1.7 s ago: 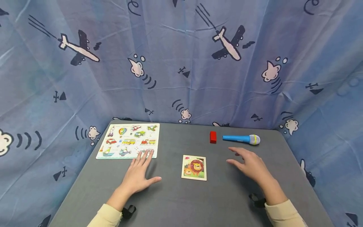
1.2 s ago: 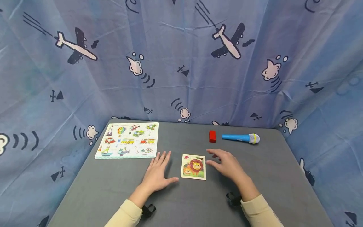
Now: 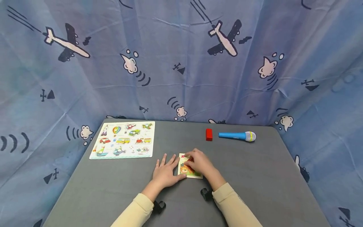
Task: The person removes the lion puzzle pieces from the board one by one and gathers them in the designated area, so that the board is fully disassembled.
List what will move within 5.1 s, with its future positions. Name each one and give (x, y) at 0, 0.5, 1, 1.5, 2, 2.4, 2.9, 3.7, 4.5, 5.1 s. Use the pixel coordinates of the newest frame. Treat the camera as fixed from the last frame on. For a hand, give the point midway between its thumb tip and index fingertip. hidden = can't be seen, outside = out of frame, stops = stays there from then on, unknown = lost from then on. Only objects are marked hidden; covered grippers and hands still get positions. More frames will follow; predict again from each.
cream corner puzzle piece with red logo: (183, 157) (183, 157) (183, 157) (185, 156) (185, 157) (196, 152) (210, 152) (216, 154) stops
right hand: (190, 159) (188, 159) (188, 159) (189, 158) (189, 156) (200, 151) (214, 151) (221, 152) (203, 150) (191, 156)

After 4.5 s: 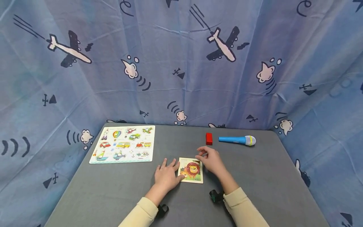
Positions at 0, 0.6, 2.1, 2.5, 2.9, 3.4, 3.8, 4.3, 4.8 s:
cream edge puzzle piece with lion mane: (191, 163) hidden (193, 159) (211, 158) (224, 157) (226, 159) stops
right hand: (203, 153) (191, 160) (196, 157) (216, 155) (229, 154) (231, 157) (230, 155) (220, 153) (204, 158)

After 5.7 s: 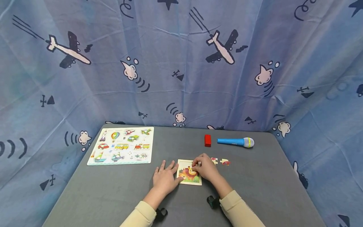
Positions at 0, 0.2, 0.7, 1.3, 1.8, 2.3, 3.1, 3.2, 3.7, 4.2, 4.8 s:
corner puzzle piece with lion mane: (196, 165) (196, 164) (205, 158) (230, 158) (235, 162) stops
right hand: (198, 167) (198, 165) (212, 156) (236, 155) (241, 159) (237, 152) (215, 154) (211, 155) (196, 161) (187, 167) (188, 169)

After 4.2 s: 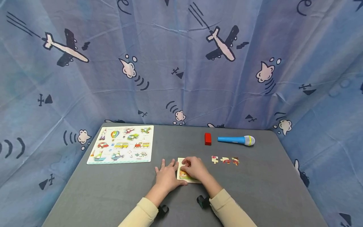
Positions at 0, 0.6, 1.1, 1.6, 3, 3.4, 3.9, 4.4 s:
puzzle piece with foliage and cub head: (183, 169) (183, 168) (183, 167) (205, 165) (215, 169) stops
right hand: (187, 166) (188, 168) (190, 165) (211, 162) (218, 163) (209, 163) (198, 165) (193, 167)

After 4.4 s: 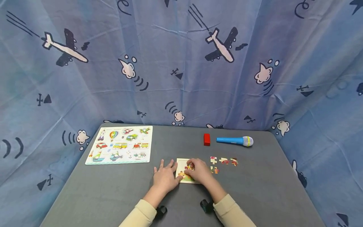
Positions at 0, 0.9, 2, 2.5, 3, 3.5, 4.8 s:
red-orange lion mane puzzle piece: (188, 168) (189, 168) (219, 169) (226, 171) stops
right hand: (192, 168) (192, 167) (224, 165) (232, 168) (227, 166) (212, 166) (200, 170)

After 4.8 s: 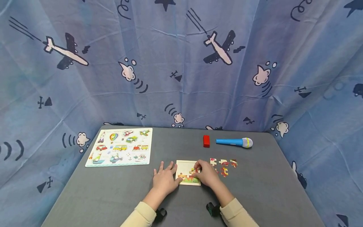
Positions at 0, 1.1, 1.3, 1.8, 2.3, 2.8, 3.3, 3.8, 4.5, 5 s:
puzzle piece with yellow lion face: (194, 171) (204, 165) (214, 168) (233, 172) stops
right hand: (199, 172) (212, 165) (223, 165) (242, 169) (243, 169) (231, 165) (217, 166) (201, 168) (188, 175) (188, 178)

